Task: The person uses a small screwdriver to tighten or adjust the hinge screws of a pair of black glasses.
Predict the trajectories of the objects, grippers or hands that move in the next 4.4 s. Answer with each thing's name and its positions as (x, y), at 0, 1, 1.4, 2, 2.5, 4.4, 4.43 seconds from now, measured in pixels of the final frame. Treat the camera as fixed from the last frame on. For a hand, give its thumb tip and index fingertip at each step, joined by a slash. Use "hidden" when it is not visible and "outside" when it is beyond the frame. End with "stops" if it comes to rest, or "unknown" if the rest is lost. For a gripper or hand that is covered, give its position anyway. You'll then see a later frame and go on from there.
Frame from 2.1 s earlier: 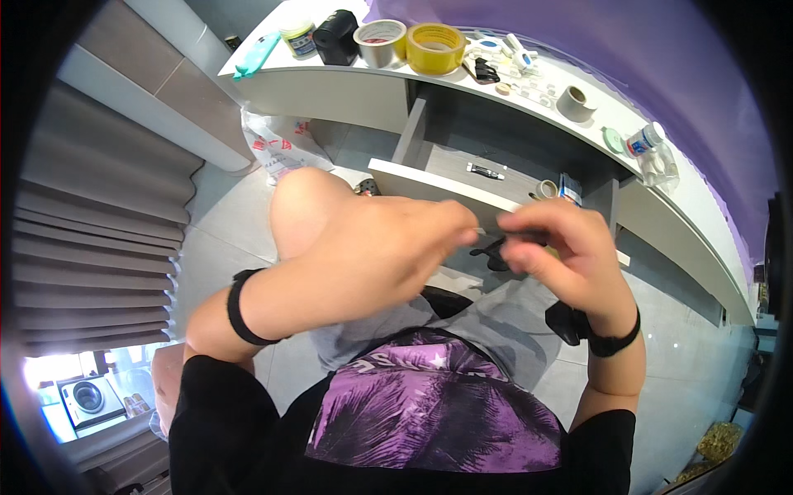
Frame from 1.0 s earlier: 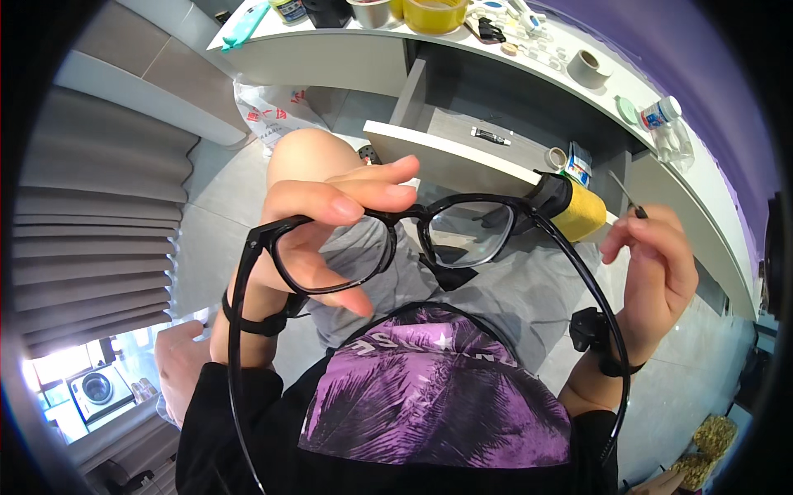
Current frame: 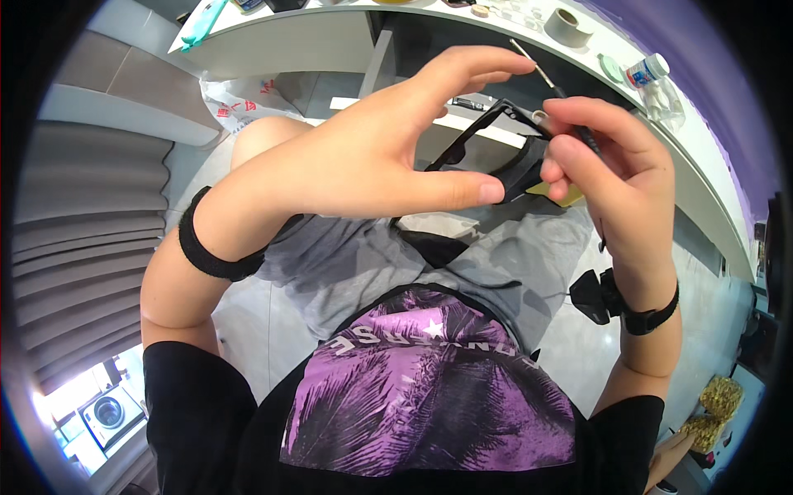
black-framed glasses: (456, 151) (460, 213) (468, 208) (477, 223) (477, 239) (476, 229) (477, 230)
small black-handled screwdriver: (560, 94) (566, 194) (567, 192) (570, 225) (565, 246) (550, 242) (550, 242)
left hand: (482, 192)/(522, 66) (476, 205)/(495, 142) (482, 210)/(502, 142) (471, 234)/(504, 169) (468, 255)/(495, 189) (470, 237)/(483, 188) (471, 236)/(483, 188)
right hand: (560, 145)/(545, 102) (595, 219)/(586, 189) (594, 219)/(587, 189) (580, 242)/(579, 206) (558, 267)/(574, 229) (552, 256)/(550, 234) (551, 257)/(550, 234)

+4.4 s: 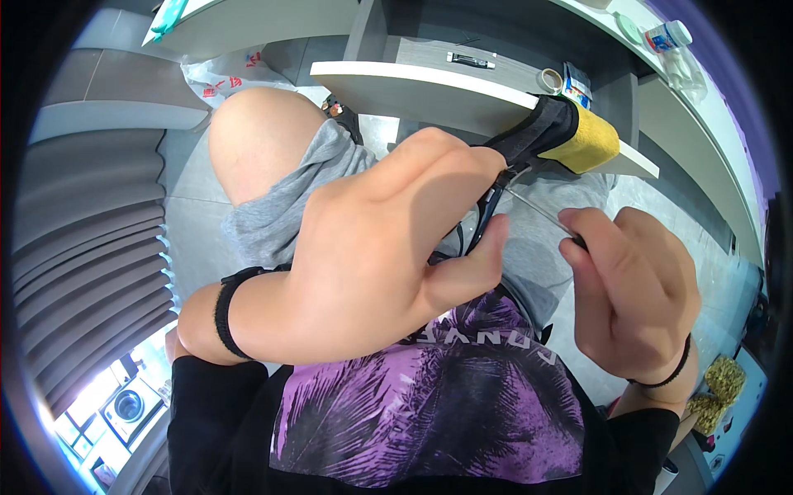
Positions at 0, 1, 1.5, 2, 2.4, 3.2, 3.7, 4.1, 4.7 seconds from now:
black-framed glasses: (483, 217) (475, 208) (489, 212) (484, 214) (473, 208) (487, 208) (481, 210) (467, 204) (465, 208)
small black-handled screwdriver: (572, 233) (551, 215) (589, 221) (576, 220) (552, 202) (588, 210) (579, 211) (552, 191) (594, 191)
left hand: (476, 224)/(491, 164) (472, 219)/(485, 165) (475, 219)/(491, 161) (475, 220)/(491, 164) (472, 205)/(489, 158) (475, 213)/(490, 150) (470, 214)/(483, 161) (473, 201)/(484, 148) (472, 198)/(490, 147)
right hand: (573, 249)/(573, 223) (610, 240)/(573, 203) (589, 240)/(588, 179) (588, 243)/(581, 207) (592, 246)/(568, 179) (606, 226)/(597, 197) (594, 232)/(579, 188) (592, 237)/(562, 172) (621, 228)/(605, 175)

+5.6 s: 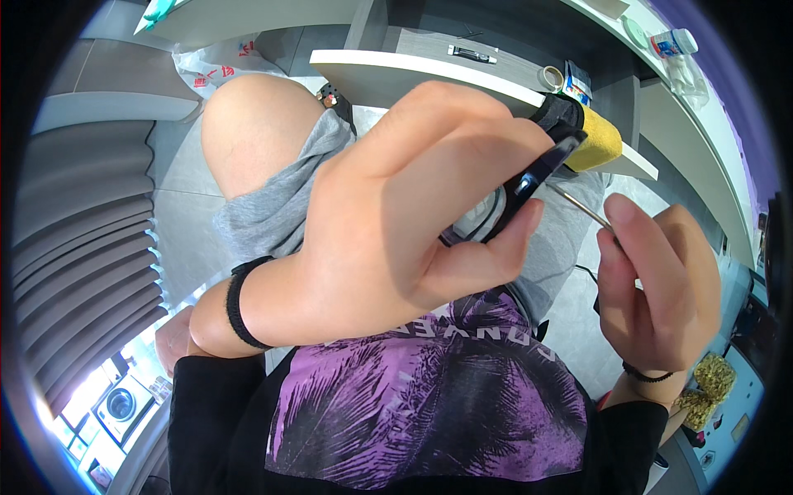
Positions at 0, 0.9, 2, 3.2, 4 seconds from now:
black-framed glasses: (508, 204) (486, 205) (482, 200) (454, 93) (473, 188)
small black-handled screwdriver: (605, 224) (634, 126) (591, 238) (579, 228) (545, 242)
left hand: (509, 197)/(533, 137) (486, 200)/(512, 113) (490, 186)/(466, 195) (471, 137)/(491, 129) (454, 95)/(470, 156)
right hand: (614, 238)/(611, 197) (564, 172)/(592, 139) (599, 255)/(606, 228) (591, 246)/(596, 217) (560, 250)/(565, 228)

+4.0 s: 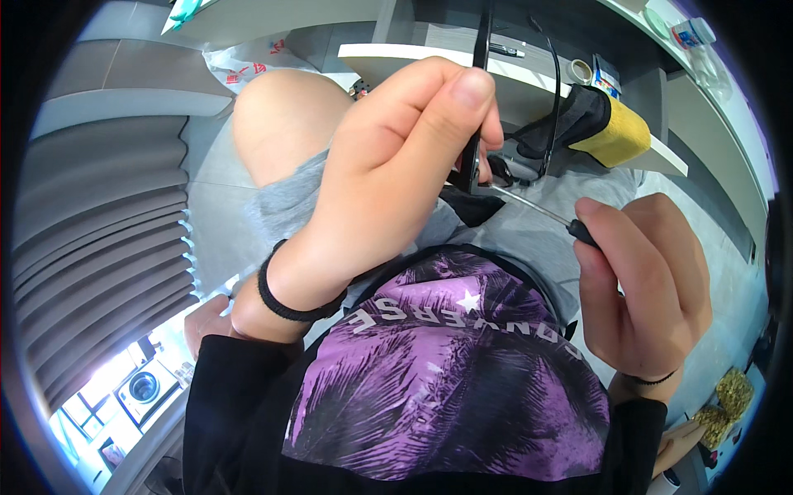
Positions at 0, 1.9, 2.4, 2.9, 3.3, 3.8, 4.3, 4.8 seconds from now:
black-framed glasses: (496, 167) (489, 179) (514, 50) (490, 179) (490, 179) (494, 183) (488, 186) (486, 188)
small black-handled screwdriver: (571, 226) (549, 199) (565, 190) (572, 184) (575, 186) (581, 205) (558, 204) (552, 197)
left hand: (472, 74)/(493, 137) (513, 87)/(501, 144) (524, 62)/(504, 110) (516, 51)/(522, 117) (506, 51)/(514, 116) (514, 47)/(518, 128) (503, 54)/(497, 134) (504, 56)/(493, 131)
right hand: (587, 238)/(590, 211) (558, 207)/(581, 229) (572, 159)/(565, 211) (585, 200)/(590, 170) (600, 219)/(560, 174) (619, 236)/(597, 198) (579, 242)/(580, 200) (558, 235)/(582, 200)

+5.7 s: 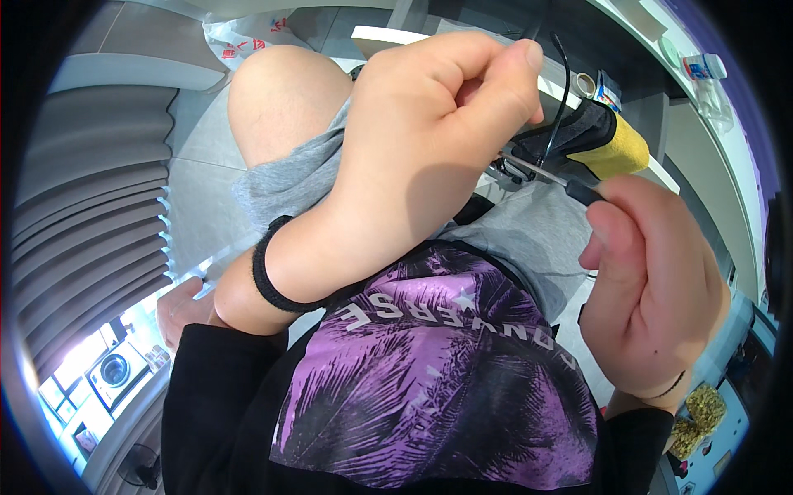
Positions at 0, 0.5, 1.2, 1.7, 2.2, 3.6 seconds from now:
black-framed glasses: (512, 168) (515, 137) (516, 122) (519, 154) (525, 163) (487, 240)
small black-handled screwdriver: (570, 187) (570, 188) (578, 166) (572, 124) (583, 141) (620, 123)
left hand: (537, 51)/(519, 118) (537, 51)/(515, 89) (523, 29)/(518, 89) outside/(511, 89) (525, 77)/(492, 166) (541, 185)/(551, 176)
right hand: (608, 203)/(607, 192) (614, 202)/(596, 197) (614, 156)/(584, 181) (564, 179)/(552, 139) (552, 175)/(557, 147) (594, 165)/(593, 144)

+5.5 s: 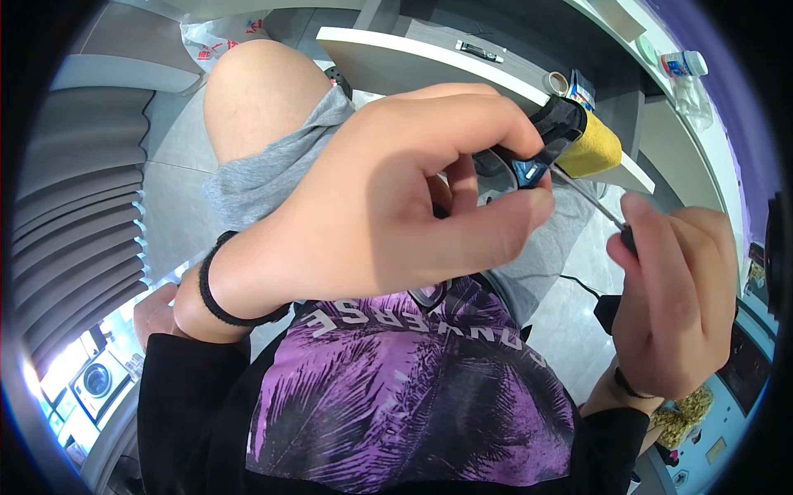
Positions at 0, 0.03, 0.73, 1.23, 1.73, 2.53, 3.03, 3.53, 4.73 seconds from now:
black-framed glasses: (502, 179) (500, 179) (509, 174) (513, 169) (504, 155) (500, 169) (506, 173) (490, 170) (497, 190)
small black-handled screwdriver: (622, 228) (620, 224) (621, 230) (620, 230) (621, 221) (642, 226) (642, 234) (624, 220) (631, 224)
left hand: (496, 203)/(519, 172) (497, 202)/(519, 171) (508, 187)/(523, 157) (504, 182)/(523, 151) (514, 170)/(523, 149) (508, 185)/(535, 155) (533, 196)/(526, 159) (515, 185)/(512, 170) (507, 186)/(512, 165)
right hand: (621, 239)/(640, 201) (617, 240)/(639, 200) (598, 240)/(630, 211) (597, 241)/(618, 225) (606, 235)/(627, 203) (649, 245)/(675, 206) (676, 265)/(679, 221) (648, 240)/(663, 208) (663, 239)/(634, 228)

